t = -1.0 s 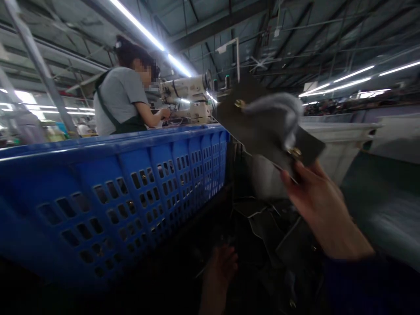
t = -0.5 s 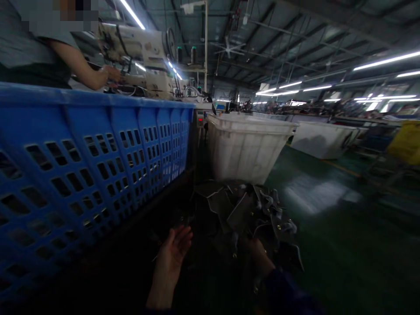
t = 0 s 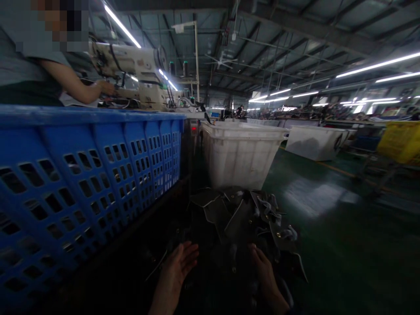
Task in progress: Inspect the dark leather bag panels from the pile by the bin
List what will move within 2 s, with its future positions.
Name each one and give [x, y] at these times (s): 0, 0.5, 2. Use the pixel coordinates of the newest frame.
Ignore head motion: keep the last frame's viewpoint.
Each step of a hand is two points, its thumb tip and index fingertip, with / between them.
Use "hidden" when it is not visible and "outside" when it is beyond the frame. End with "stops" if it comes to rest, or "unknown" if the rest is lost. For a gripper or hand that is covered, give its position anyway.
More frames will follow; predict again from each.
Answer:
dark leather bag panel with wrapped handle: [232, 257] [227, 267] [212, 246]
left hand: [183, 244]/[189, 243] [217, 255]/[225, 250] [186, 248]/[177, 235]
right hand: [255, 248]/[248, 246] [243, 278]/[234, 274] [257, 257]/[250, 235]

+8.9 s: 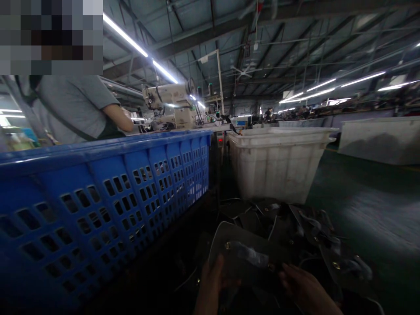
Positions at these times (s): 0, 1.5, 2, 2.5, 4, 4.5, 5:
dark leather bag panel with wrapped handle: [248, 260] [216, 149] hidden hidden hidden hidden hidden
dark leather bag panel with wrapped handle: hidden hidden [208, 273] [208, 273] [225, 265] [220, 262] [212, 257]
left hand: [220, 254]/[223, 250] [191, 248]/[200, 243] [187, 251]/[194, 246] [188, 251]/[194, 247] [204, 248]/[203, 245] unknown

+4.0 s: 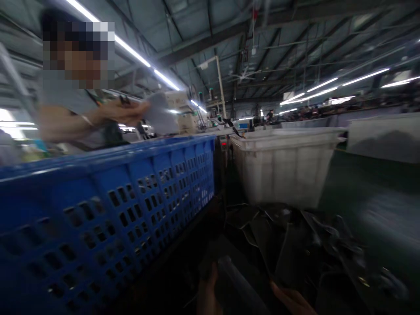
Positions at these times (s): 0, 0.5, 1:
dark leather bag panel with wrapped handle: [238, 280] [232, 278] [225, 274]

